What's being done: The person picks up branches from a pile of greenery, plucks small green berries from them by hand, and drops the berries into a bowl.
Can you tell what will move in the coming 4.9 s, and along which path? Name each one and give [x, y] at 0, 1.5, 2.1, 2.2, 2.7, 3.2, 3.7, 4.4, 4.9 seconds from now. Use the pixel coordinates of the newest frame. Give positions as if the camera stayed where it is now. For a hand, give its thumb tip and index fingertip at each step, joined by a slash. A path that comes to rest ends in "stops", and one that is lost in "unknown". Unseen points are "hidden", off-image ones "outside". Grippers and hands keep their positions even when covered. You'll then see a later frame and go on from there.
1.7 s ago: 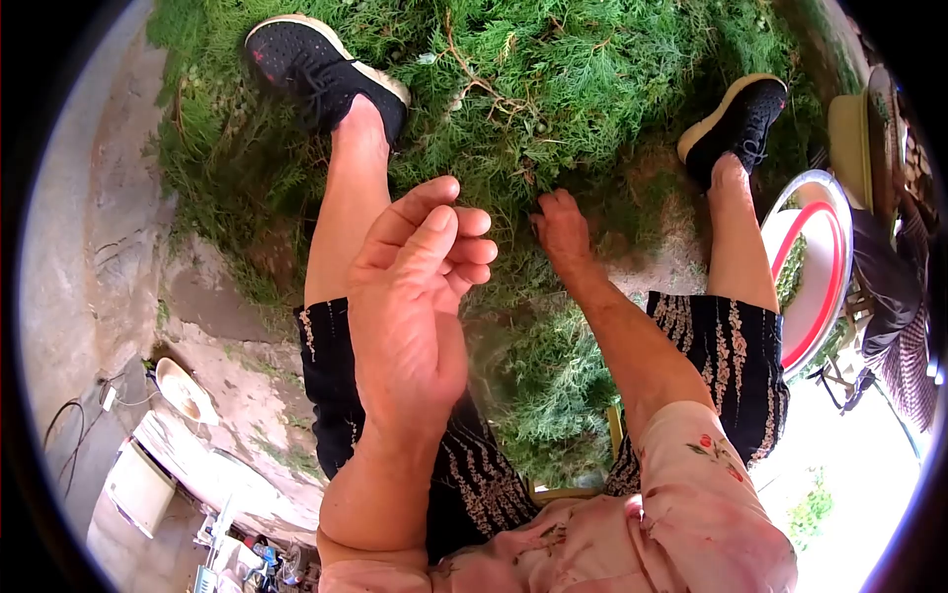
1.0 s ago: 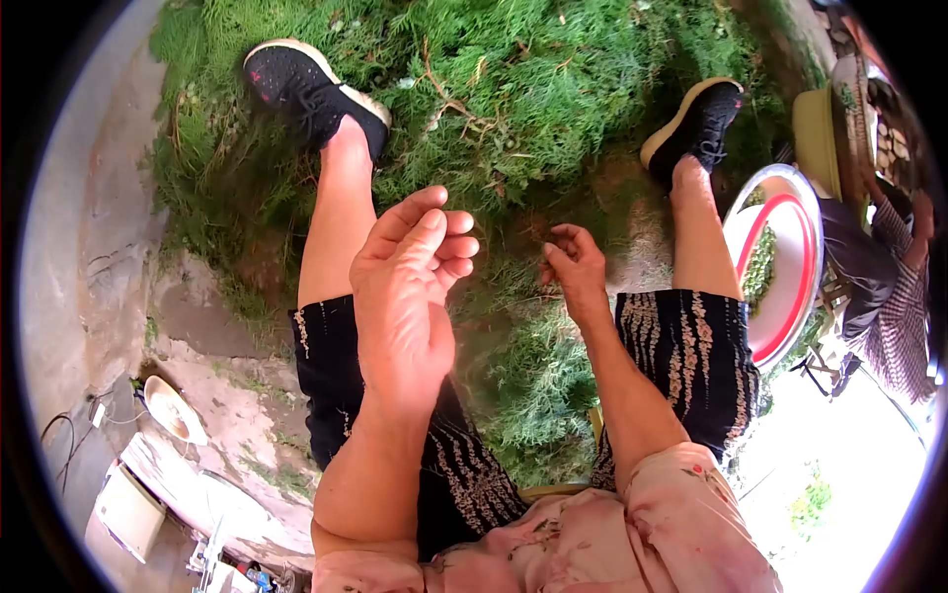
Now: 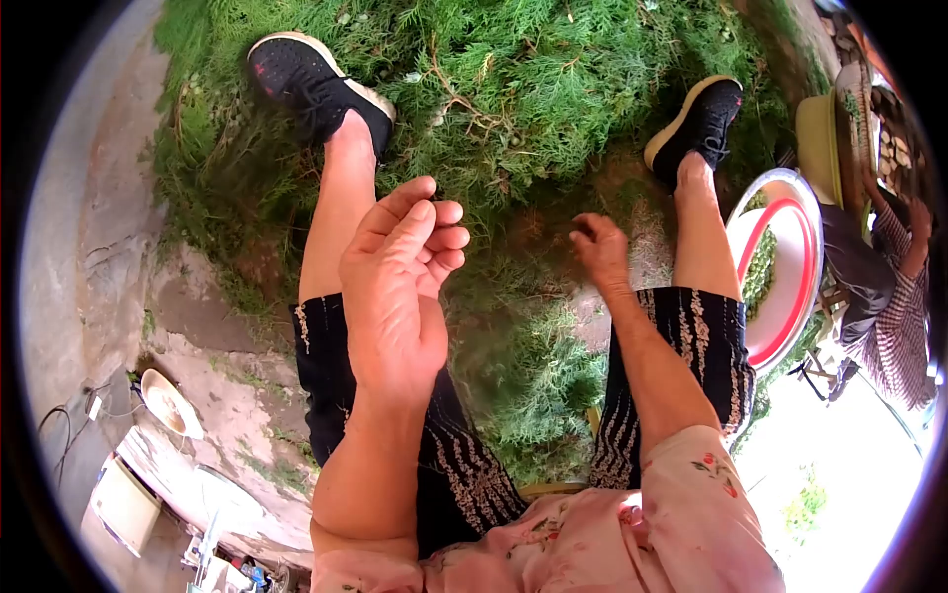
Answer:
left hand: [422, 203]/[428, 186] [420, 198]/[423, 182] [417, 198]/[423, 182] [410, 199]/[417, 182] [399, 193]/[405, 177] [407, 195]/[413, 179] [407, 200]/[412, 183] unknown
right hand: [570, 238]/[576, 220] [482, 252]/[510, 230] [593, 285]/[595, 277] [613, 278]/[620, 267] [490, 236]/[486, 218] [483, 242]/[484, 234] [511, 248]/[503, 237] [472, 248]/[470, 236] [508, 254]/[504, 252]

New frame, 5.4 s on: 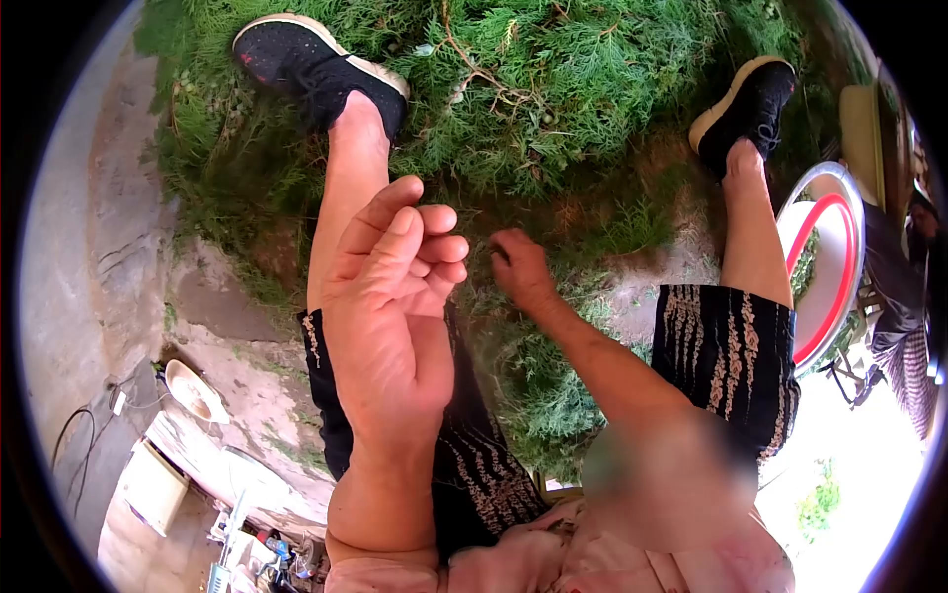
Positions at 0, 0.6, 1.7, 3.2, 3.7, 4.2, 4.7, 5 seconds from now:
left hand: [399, 214]/[408, 184] [413, 210]/[421, 184] [433, 213]/[442, 188] [564, 494]/[564, 479] [581, 531]/[583, 518] [588, 572]/[592, 557] [585, 545]/[578, 534] [600, 552]/[594, 541]
right hand: [493, 257]/[490, 242] [439, 256]/[430, 245] [494, 248]/[486, 236] [605, 493]/[604, 480] [638, 492]/[632, 484] [639, 485]/[631, 470] [639, 471]/[631, 456] [640, 467]/[632, 450]

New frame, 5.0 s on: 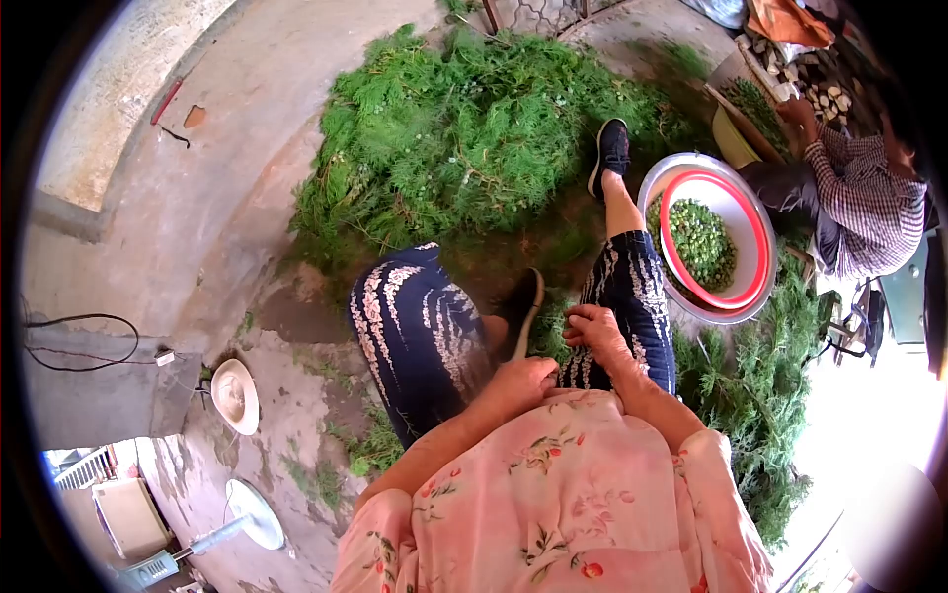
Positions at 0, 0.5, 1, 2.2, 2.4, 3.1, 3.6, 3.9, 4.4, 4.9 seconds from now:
green cypress branch with berries: [478, 177] [478, 177] [478, 177] [478, 177] [478, 177] [478, 177] [478, 177] [478, 177] [471, 152] [453, 85]
left hand: [557, 383]/[550, 377] [529, 356]/[530, 343] [474, 166]/[475, 157] [478, 224]/[483, 212] [487, 213]/[490, 199] [506, 232]/[505, 226] [509, 229]/[508, 223] [504, 207]/[506, 194] [494, 189]/[491, 182] [429, 122]/[435, 115]
right hand: [571, 317]/[566, 314] [564, 317]/[559, 314] [533, 352]/[532, 347] [518, 281]/[519, 274] [516, 266]/[516, 259] [638, 184]/[641, 181] [529, 197]/[530, 188] [479, 183]/[485, 168] [484, 141]/[486, 140] [459, 86]/[461, 96]

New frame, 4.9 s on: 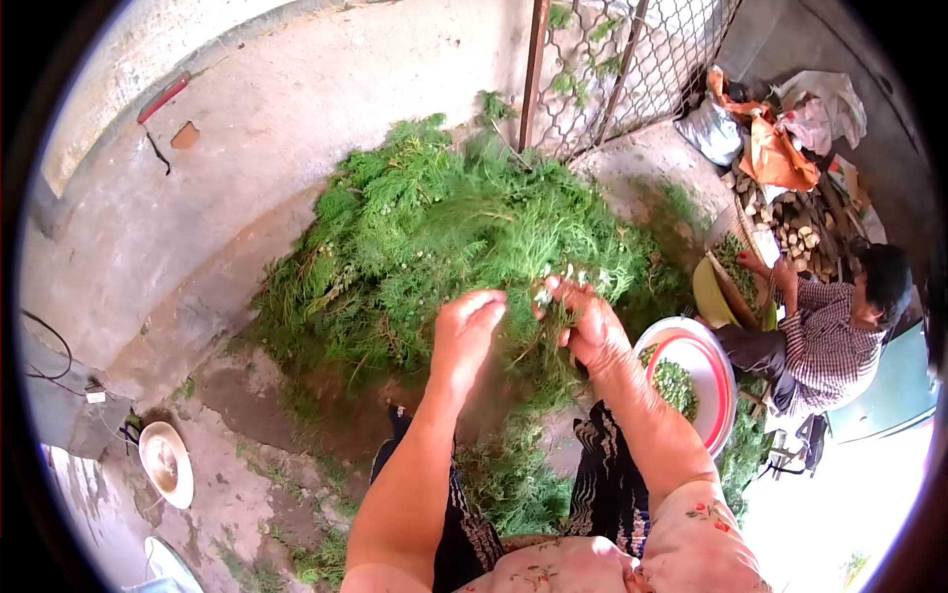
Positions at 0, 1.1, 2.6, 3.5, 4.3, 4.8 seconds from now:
green cypress branch with berries: [526, 259] [553, 276] [523, 265] [520, 265] [519, 256] [548, 269]
left hand: [498, 306]/[503, 296] [556, 292]/[557, 287] [549, 282]/[555, 281] [539, 265]/[541, 270] [528, 257]/[532, 266] [547, 267]/[555, 278]
right hand: [550, 280]/[543, 288] [575, 302]/[586, 277] [584, 281]/[583, 289] [608, 260]/[601, 258] [606, 269]/[599, 265] [601, 269]/[591, 268]

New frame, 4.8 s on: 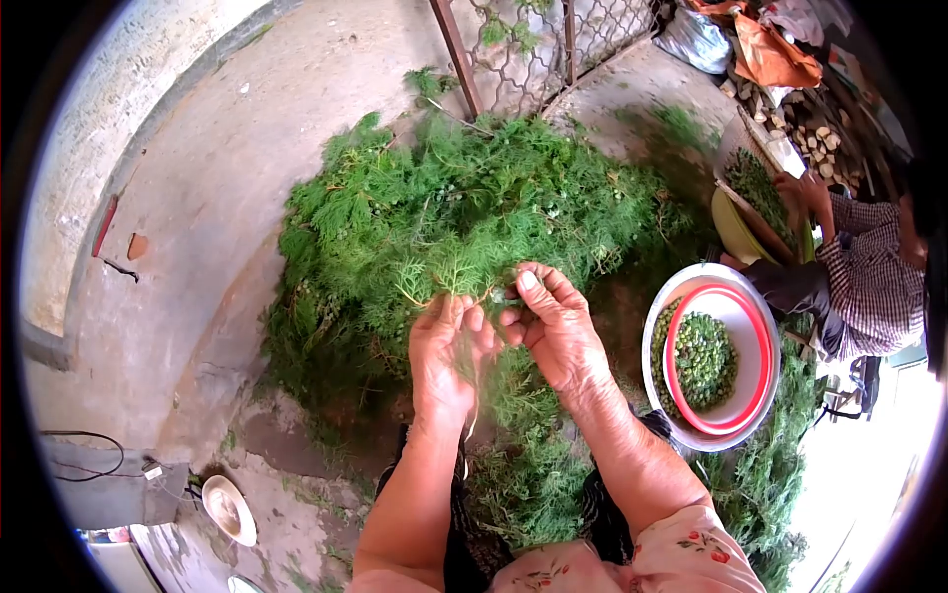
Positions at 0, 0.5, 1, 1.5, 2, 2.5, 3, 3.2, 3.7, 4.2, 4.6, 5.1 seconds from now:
green cypress branch with berries: [462, 289] [481, 288] [487, 288] [501, 284] [532, 316] [552, 329] [580, 316] [591, 327] [643, 320] hidden hidden hidden
left hand: [448, 295]/[464, 304] [471, 303]/[479, 310] [486, 318]/[493, 295] [510, 323]/[511, 309] [517, 328]/[524, 317] [539, 337]/[551, 327] [569, 352]/[583, 347] [563, 382]/[585, 362] [561, 394]/[553, 354] [490, 358]/[481, 331] [476, 366]/[466, 340] [462, 393]/[459, 366]
right hand: [525, 276]/[518, 274] [522, 283]/[521, 268] [614, 244]/[608, 238] [532, 312]/[530, 270] [697, 282]/[699, 267] [759, 318]/[766, 311] [630, 341]/[613, 327] [600, 338]/[611, 337] [667, 295]/[672, 312] [757, 488]/[762, 480] [654, 373]/[650, 353] [538, 428]/[532, 399]

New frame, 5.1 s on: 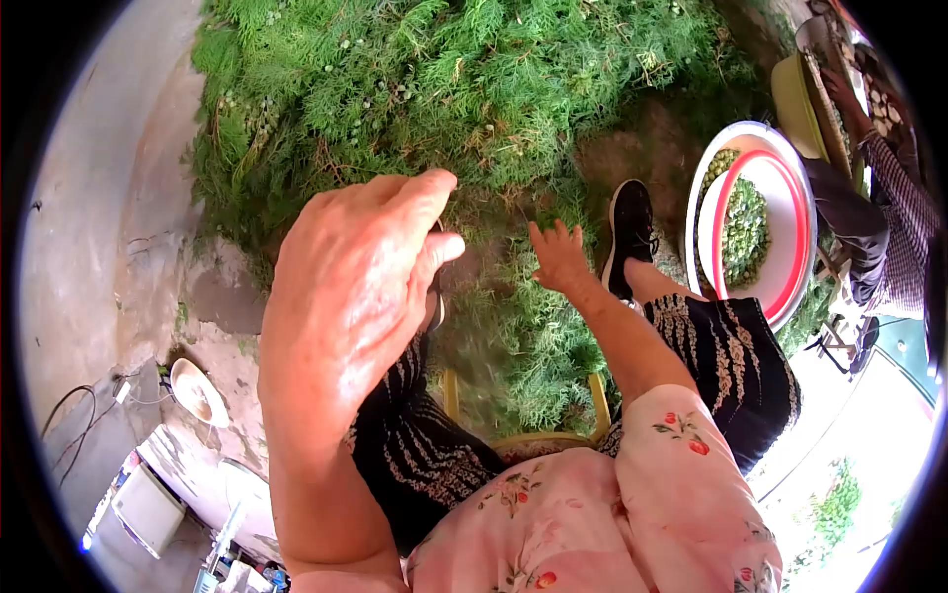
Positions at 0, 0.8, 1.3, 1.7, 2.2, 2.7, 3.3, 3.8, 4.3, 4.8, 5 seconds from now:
forked cypress branch with pale berries: hidden hidden [620, 20] [620, 20] [620, 20] [620, 20] outside outside outside outside [571, 583]
left hand: [447, 241]/[443, 178] [543, 351]/[549, 333] [558, 337]/[562, 312] [536, 302]/[541, 269] [567, 290]/[586, 249] [598, 265]/[600, 249] [593, 239]/[585, 194] [590, 143]/[598, 109] outside outside outside/[587, 584]
right hand: [540, 268]/[535, 228] [527, 378]/[523, 366] [503, 146]/[503, 117] [496, 50]/[511, 48] [543, 71]/[538, 66] [640, 66]/[643, 73] [620, 74]/[609, 74] [663, 247]/[624, 245] [561, 580]/[513, 525] outside outside

